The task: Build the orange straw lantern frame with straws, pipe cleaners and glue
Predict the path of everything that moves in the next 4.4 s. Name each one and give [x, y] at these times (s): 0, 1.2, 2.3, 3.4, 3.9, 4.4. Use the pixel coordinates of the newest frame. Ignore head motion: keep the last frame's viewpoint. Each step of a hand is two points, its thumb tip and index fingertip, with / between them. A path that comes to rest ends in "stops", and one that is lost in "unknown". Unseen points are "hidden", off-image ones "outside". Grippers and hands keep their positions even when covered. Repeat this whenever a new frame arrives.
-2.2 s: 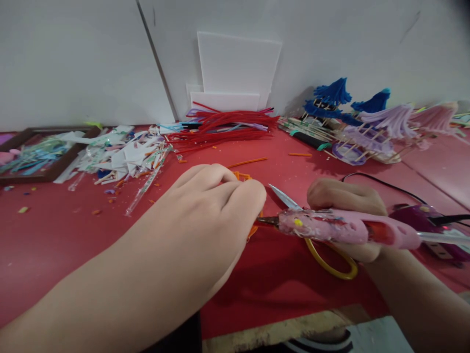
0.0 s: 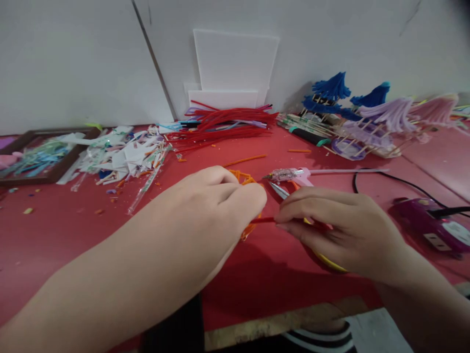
pink hot glue gun: [295, 177] [295, 177] [295, 177] [300, 177] [323, 142] [354, 212]
orange straw lantern frame: [242, 201] [241, 213] [240, 200] [238, 203] [240, 208] [239, 205]
red pipe cleaner: [270, 220] [256, 210] [256, 214] [276, 227] [274, 227] [270, 226]
left hand: [234, 218]/[245, 228] [235, 225]/[237, 218] [232, 217]/[232, 219] [236, 216]/[231, 221] [236, 214]/[238, 204] [230, 213]/[242, 186]
right hand: [287, 218]/[279, 227] [261, 212]/[253, 210] [254, 218]/[252, 219] [298, 184]/[311, 194] [311, 165]/[331, 173] [317, 214]/[313, 211]

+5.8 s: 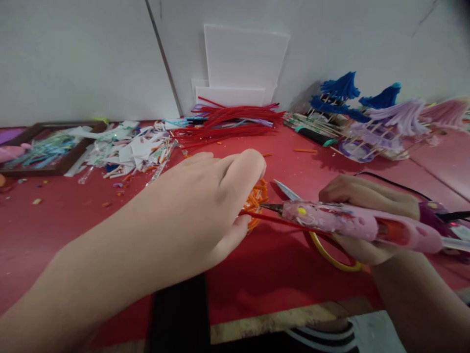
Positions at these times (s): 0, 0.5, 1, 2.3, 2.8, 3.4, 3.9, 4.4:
pink hot glue gun: [352, 222] [358, 216] [316, 165] [295, 169] stops
orange straw lantern frame: [251, 201] [252, 203] [252, 197] [249, 201] [248, 205] [249, 202] [240, 201] [239, 202]
red pipe cleaner: [279, 221] [282, 222] [287, 222] [268, 209] [262, 207] [258, 212] [249, 216] [248, 217]
left hand: [242, 206]/[249, 186] [245, 211]/[247, 201] [245, 209]/[247, 205] [243, 210]/[249, 213] [241, 208]/[255, 205] [255, 227]/[256, 213] [214, 208]/[215, 182] [208, 183]/[218, 185]
right hand: [327, 221]/[328, 216] [337, 216]/[339, 215] [318, 184]/[333, 188] [284, 207]/[279, 213] [279, 203]/[264, 207] [271, 214]/[261, 219] stops

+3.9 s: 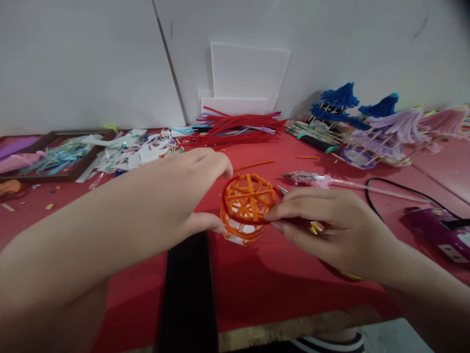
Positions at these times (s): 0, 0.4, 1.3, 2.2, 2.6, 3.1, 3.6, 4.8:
orange straw lantern frame: [248, 207] [247, 208] [247, 209] [255, 201] [257, 201] [257, 202] [259, 206] [259, 206]
red pipe cleaner: [257, 222] [256, 222] [256, 222] [282, 222] [288, 222] [289, 223] [292, 235] [281, 233]
left hand: [223, 214]/[224, 189] [218, 190]/[227, 192] [225, 202]/[241, 204] [259, 217]/[255, 224] [262, 216]/[255, 225] [260, 217]/[256, 227] [257, 221]/[256, 229] [260, 224]/[260, 228]
right hand: [280, 220]/[267, 223] [280, 222]/[266, 225] [285, 221]/[267, 226] [288, 200]/[296, 212] [297, 189]/[310, 207] [295, 187]/[309, 204] [302, 187]/[303, 194] [289, 242]/[279, 215]

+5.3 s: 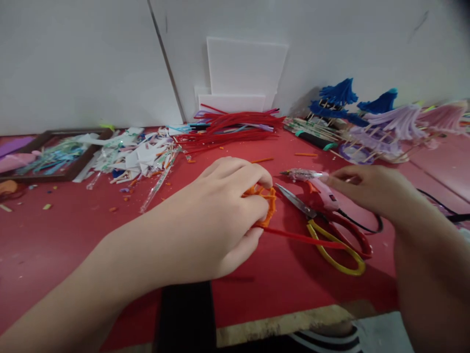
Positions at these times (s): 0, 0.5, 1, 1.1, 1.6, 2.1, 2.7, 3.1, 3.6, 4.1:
pink hot glue gun: [314, 181] [335, 154] [361, 200] [370, 215] [349, 233] [343, 235] [341, 231] [348, 224] [323, 191] [309, 173]
right hand: [320, 180]/[328, 186] [318, 179]/[331, 169] unknown

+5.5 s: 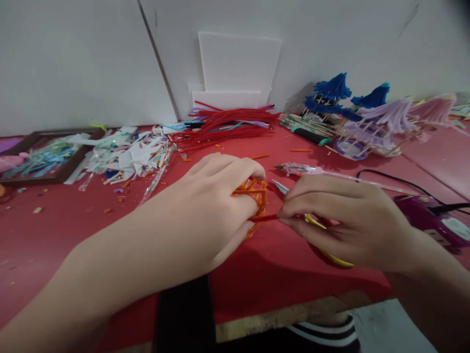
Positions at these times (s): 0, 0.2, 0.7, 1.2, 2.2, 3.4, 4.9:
red pipe cleaner: [268, 218] [267, 221] [271, 215] [263, 209] [257, 208] [257, 206] [270, 216]
left hand: [248, 218]/[252, 220] [249, 221]/[246, 222] [258, 217]/[254, 222] [252, 216]/[246, 223] [249, 214]/[250, 202] [251, 203]/[248, 207] [246, 207]/[242, 217]
right hand: [290, 214]/[281, 223] [290, 220]/[281, 229] [287, 209]/[283, 215] [272, 201]/[260, 206] [262, 209]/[258, 213] [269, 210]/[266, 198] [271, 189]/[266, 188]

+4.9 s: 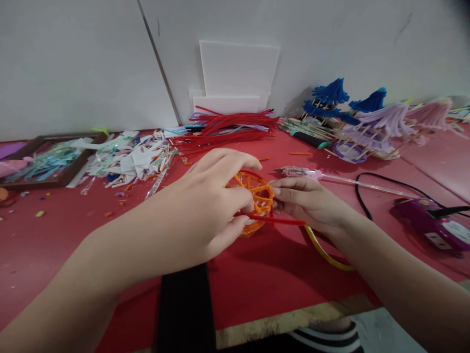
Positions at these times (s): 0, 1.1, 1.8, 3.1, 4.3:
left hand: [246, 211]/[243, 221] [247, 211]/[243, 217] [249, 212]/[246, 216] [246, 218]/[254, 165] [248, 217]/[252, 172]
right hand: [271, 193]/[266, 192] [272, 191]/[270, 193] [270, 179]/[266, 178] [263, 172]/[260, 178] [258, 163]/[255, 163]

